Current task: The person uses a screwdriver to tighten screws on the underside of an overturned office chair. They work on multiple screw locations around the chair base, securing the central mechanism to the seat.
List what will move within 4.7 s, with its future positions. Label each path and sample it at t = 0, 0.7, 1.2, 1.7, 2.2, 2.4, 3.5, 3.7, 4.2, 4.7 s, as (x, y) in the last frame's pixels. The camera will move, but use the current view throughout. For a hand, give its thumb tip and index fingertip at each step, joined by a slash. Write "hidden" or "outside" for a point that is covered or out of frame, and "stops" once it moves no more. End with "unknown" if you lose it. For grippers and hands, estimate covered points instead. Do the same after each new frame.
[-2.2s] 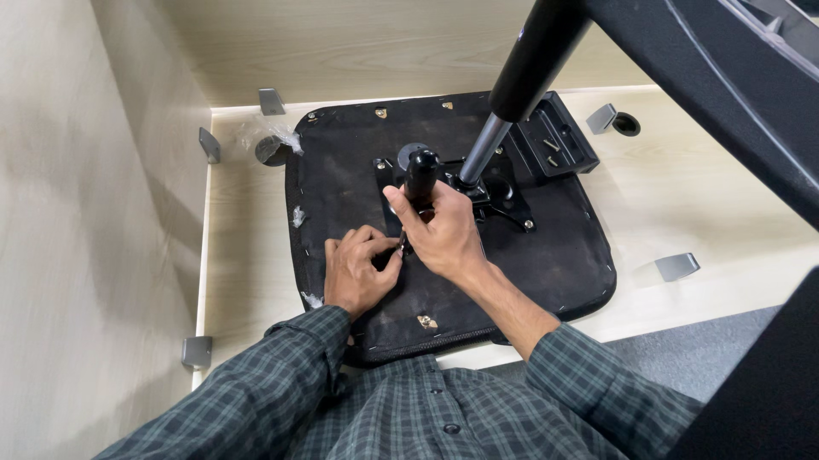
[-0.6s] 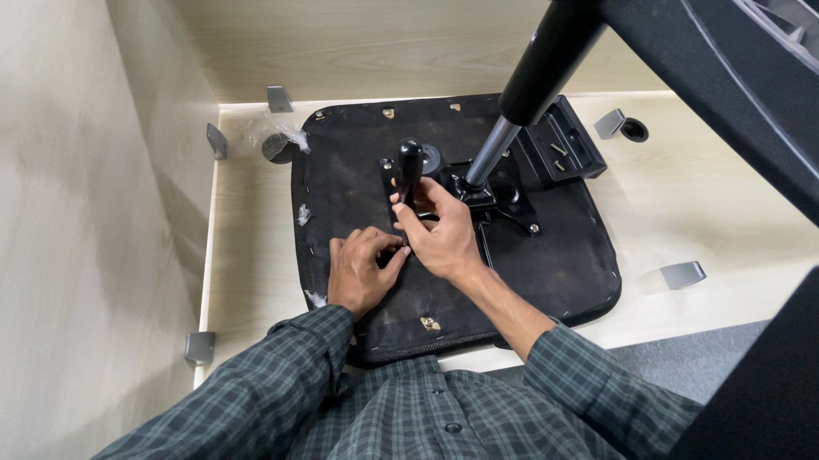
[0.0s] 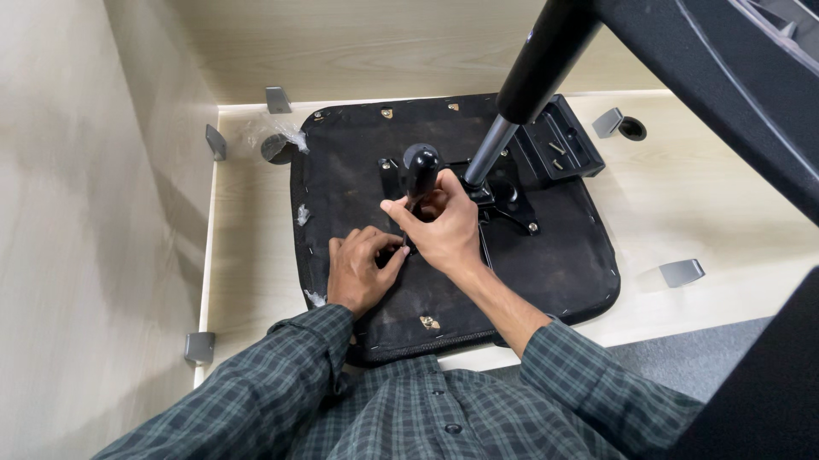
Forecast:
black-handled screwdriver: (417, 189) (420, 186) (415, 184) (405, 185) (410, 187) (410, 184) (426, 225) (447, 233) (414, 276) (456, 266)
dark metal bolt: hidden hidden hidden hidden hidden hidden (358, 274) (352, 268) (352, 322) (375, 289)
left hand: (406, 252)/(400, 247) (405, 260)/(399, 246) (405, 256)/(399, 245) (406, 258)/(400, 244) (403, 251)/(397, 247) (400, 252)/(398, 245) (365, 274)/(363, 260) (360, 268)/(356, 259) (366, 321)/(363, 310) (384, 287)/(380, 278)
right hand: (391, 206)/(414, 197) (400, 203)/(414, 197) (400, 204)/(400, 193) (384, 202)/(402, 198) (397, 204)/(400, 191) (395, 200)/(402, 193) (404, 234)/(411, 227) (427, 238)/(431, 229) (399, 283)/(399, 274) (435, 273)/(436, 262)

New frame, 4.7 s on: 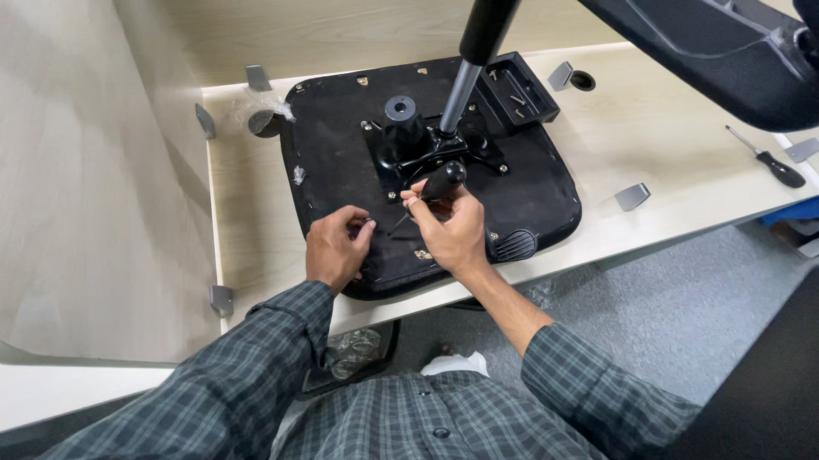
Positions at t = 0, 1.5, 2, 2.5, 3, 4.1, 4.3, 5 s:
black-handled screwdriver: (430, 192) (554, 148) (568, 112) (563, 110) (558, 113) (564, 106) (560, 109) (554, 120)
dark metal bolt: (362, 224) (400, 209) stops
left hand: (370, 226)/(366, 221) (492, 203)/(475, 157) (508, 166)/(495, 140) (503, 170)/(495, 149) (501, 167)/(501, 156) (509, 169)/(504, 155) stops
right hand: (413, 199)/(413, 191) (552, 136)/(546, 134) (555, 116)/(556, 103) (552, 117)/(554, 105) (544, 119)/(548, 110) (553, 113)/(550, 106) (551, 119)/(548, 115) (547, 134)/(548, 108)

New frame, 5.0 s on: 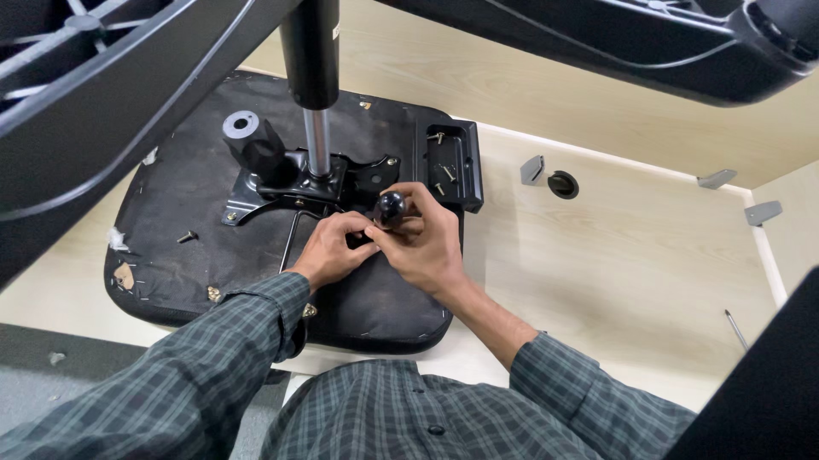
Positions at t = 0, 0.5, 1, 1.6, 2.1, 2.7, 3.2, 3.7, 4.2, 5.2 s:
black-handled screwdriver: (388, 216) (398, 201) (388, 204) (363, 211) (398, 192) (406, 196) (418, 193) (408, 194) (404, 197) (388, 205)
left hand: (379, 245)/(376, 233) (377, 246)/(377, 233) (376, 244)/(370, 237) (378, 242)/(375, 233) (380, 251)/(378, 231) (378, 248)/(378, 230) (370, 235)/(364, 243) (372, 227)/(367, 248) (375, 226)/(368, 247) (377, 226)/(373, 244)
right hand: (372, 228)/(387, 200) (384, 222)/(383, 201) (372, 224)/(387, 210) (369, 232)/(370, 215) (380, 202)/(389, 170) (394, 208)/(396, 189) (398, 171)/(401, 173) (400, 153)/(400, 187) (413, 162)/(399, 193) (383, 157)/(385, 189)

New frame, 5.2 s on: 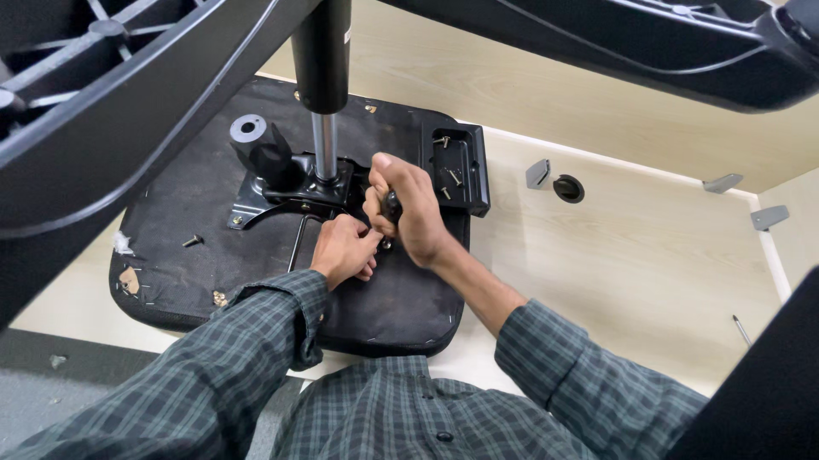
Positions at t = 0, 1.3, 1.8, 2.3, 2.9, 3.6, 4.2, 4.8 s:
black-handled screwdriver: (390, 211) (401, 182) (394, 188) (377, 196) (442, 171) (410, 247) stops
left hand: (379, 232)/(375, 250) (388, 247)/(385, 240) (387, 249)/(379, 244) (386, 246)/(380, 235) (383, 254)/(383, 242) (377, 253)/(376, 244) stops
right hand: (385, 163)/(388, 195) (399, 177)/(404, 131) (376, 197)/(388, 155) (366, 210)/(378, 182) (421, 169)/(423, 163) (388, 247)/(390, 249) stops

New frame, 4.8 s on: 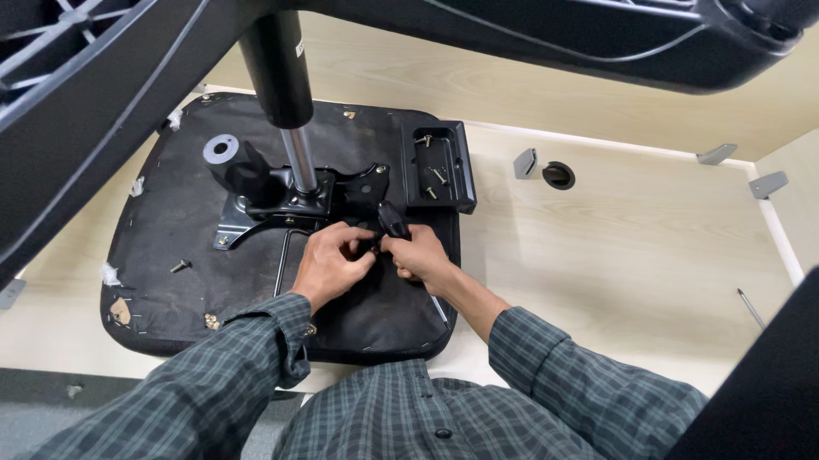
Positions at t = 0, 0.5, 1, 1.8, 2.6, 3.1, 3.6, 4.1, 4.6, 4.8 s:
left hand: (372, 253)/(369, 238) (374, 256)/(367, 253) (372, 254)/(368, 245) (379, 254)/(374, 250) (373, 252)/(372, 243) (372, 243)/(360, 254) (369, 238)/(367, 242) (369, 236)/(363, 247) (369, 236)/(361, 256) (368, 234)/(361, 254)
right hand: (385, 243)/(390, 249) (383, 244)/(388, 251) (383, 244)/(391, 248) (386, 244)/(391, 248) (385, 243)/(389, 248) (376, 257)/(383, 249) (371, 257)/(379, 249) stops

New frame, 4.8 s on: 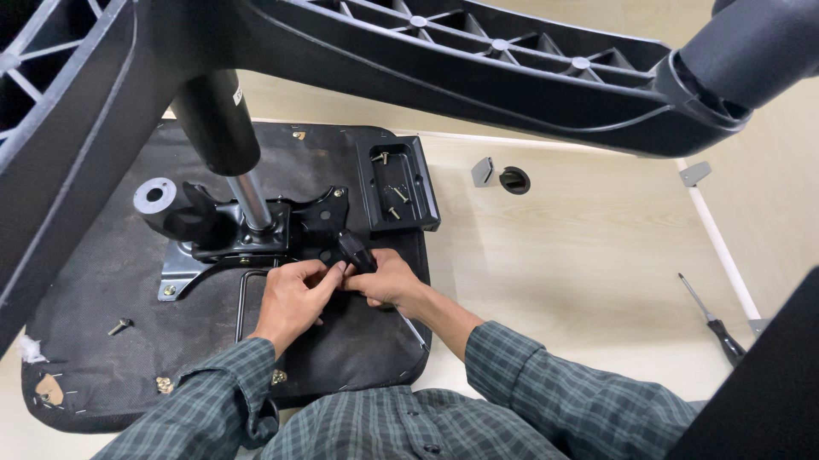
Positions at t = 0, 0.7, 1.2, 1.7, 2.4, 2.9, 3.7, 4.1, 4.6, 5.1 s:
left hand: (342, 266)/(336, 286) (343, 285)/(339, 275) (339, 277)/(333, 277) (343, 284)/(334, 283) (339, 285)/(342, 277) (340, 284)/(343, 276) (341, 276)/(336, 284) (343, 285)/(340, 278) (347, 275)/(336, 282) (340, 267)/(338, 274)

